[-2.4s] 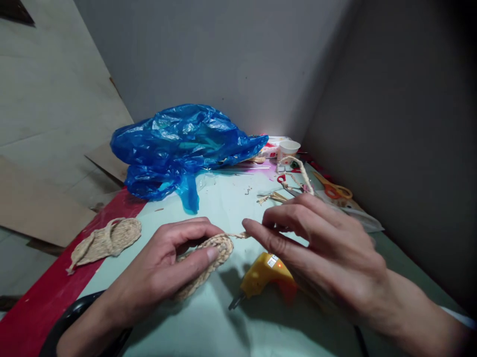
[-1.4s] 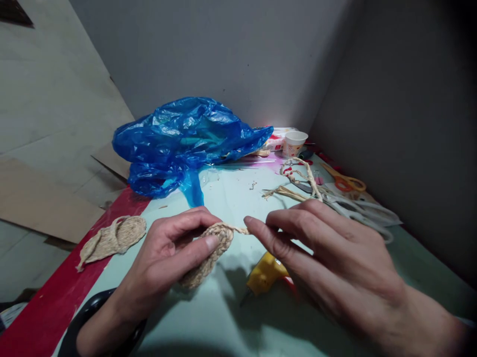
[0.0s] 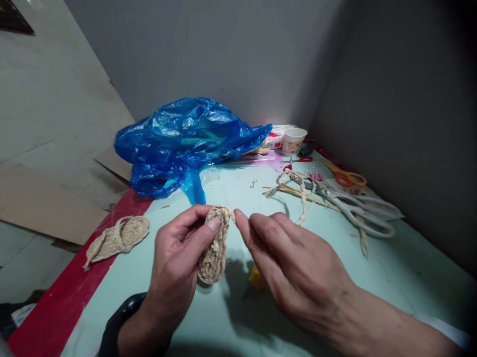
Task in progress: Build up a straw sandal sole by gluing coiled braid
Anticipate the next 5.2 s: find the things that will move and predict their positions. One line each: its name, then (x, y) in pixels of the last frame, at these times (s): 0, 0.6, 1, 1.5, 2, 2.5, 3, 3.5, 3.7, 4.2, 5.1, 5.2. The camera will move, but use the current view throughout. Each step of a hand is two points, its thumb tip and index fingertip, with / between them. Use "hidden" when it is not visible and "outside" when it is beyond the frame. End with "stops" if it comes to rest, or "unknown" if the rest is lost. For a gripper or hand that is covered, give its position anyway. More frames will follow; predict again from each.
coiled straw sandal sole: (214, 246) (216, 245) (219, 245) (221, 247) (221, 250) (221, 255) (235, 228) (241, 246) (243, 256) (246, 249) (236, 217) (234, 215)
braided straw strand: (302, 193) (297, 204) (299, 207) (297, 208) (301, 208) (304, 209) (308, 202) (302, 201) (300, 205) (305, 201) (277, 189) (268, 189)
left hand: (221, 217)/(224, 214) (220, 212)/(222, 211) (222, 213)/(222, 212) (226, 214)/(225, 217) (225, 218)/(220, 212) (230, 218)/(220, 216) (227, 219)/(234, 201) (229, 222)/(226, 201) (235, 227)/(229, 207) (233, 219)/(235, 208) (231, 219)/(232, 206) (230, 217)/(228, 204)
right hand: (251, 243)/(238, 211) (242, 248)/(228, 226) (243, 250)/(225, 226) (241, 253)/(228, 231) (242, 256)/(224, 231) (243, 263)/(226, 234) (245, 241)/(235, 243) (254, 260)/(261, 270) (241, 270)/(262, 275) (243, 249)/(262, 263) (261, 233)/(237, 210) (266, 214)/(246, 196)

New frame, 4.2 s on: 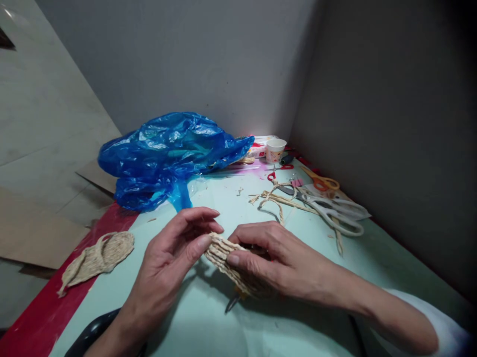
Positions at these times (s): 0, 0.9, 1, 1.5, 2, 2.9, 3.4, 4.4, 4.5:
coiled straw sandal sole: (227, 258) (220, 226) (219, 225) (217, 218) (216, 221) (225, 221) (228, 222) (235, 226) (235, 228)
braided straw strand: (279, 208) (254, 198) (248, 198) (239, 204) (241, 201) (247, 198) (250, 196) (254, 190) (254, 191)
left hand: (215, 229)/(217, 218) (215, 228)/(216, 216) (214, 227)/(213, 214) (220, 229)/(209, 214) (221, 231)/(213, 221) (232, 238)/(220, 227) (240, 243)/(225, 221) (245, 247)/(242, 242) (244, 247)/(242, 249)
right hand: (225, 258)/(244, 270) (241, 241)/(219, 220) (247, 222)/(229, 206) (225, 239)/(230, 239) (217, 253)/(230, 239) (223, 243)/(231, 243) (231, 239)/(234, 251) (233, 229)/(238, 227) (234, 226)/(237, 223)

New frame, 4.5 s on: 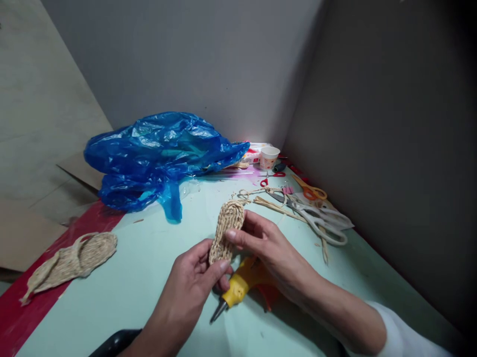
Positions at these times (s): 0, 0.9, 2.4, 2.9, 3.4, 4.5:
coiled straw sandal sole: (226, 233) (214, 238) (214, 238) (214, 238) (214, 240) (144, 210)
braided straw strand: (247, 196) (220, 199) (244, 199) (244, 199) (244, 199) (206, 192)
left hand: (234, 253)/(232, 254) (169, 215)/(165, 220) unknown
right hand: (225, 231)/(228, 228) (218, 207)/(221, 201) unknown

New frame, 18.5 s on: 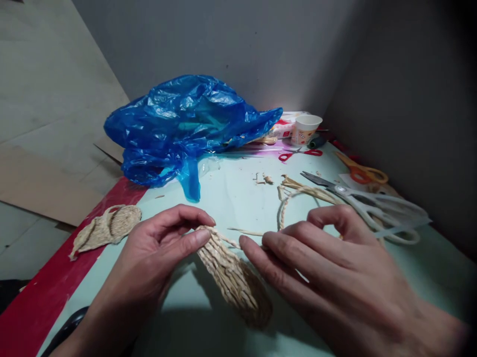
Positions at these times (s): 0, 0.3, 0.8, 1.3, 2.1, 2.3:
coiled straw sandal sole: (233, 278) (232, 273) (228, 278) (228, 262) (232, 261) (233, 260)
braided straw strand: (285, 206) (291, 203) (295, 202) (298, 201) (310, 200) (311, 200)
left hand: (217, 227)/(211, 224) (218, 225)/(211, 224) (214, 228)/(208, 226) (219, 223)/(212, 225) (236, 237)/(230, 240) (236, 239)/(229, 242)
right hand: (280, 269)/(245, 245) (269, 266)/(246, 262) (260, 272)/(239, 267) (234, 295)/(250, 277) (252, 280)/(250, 271) (257, 279)/(250, 275)

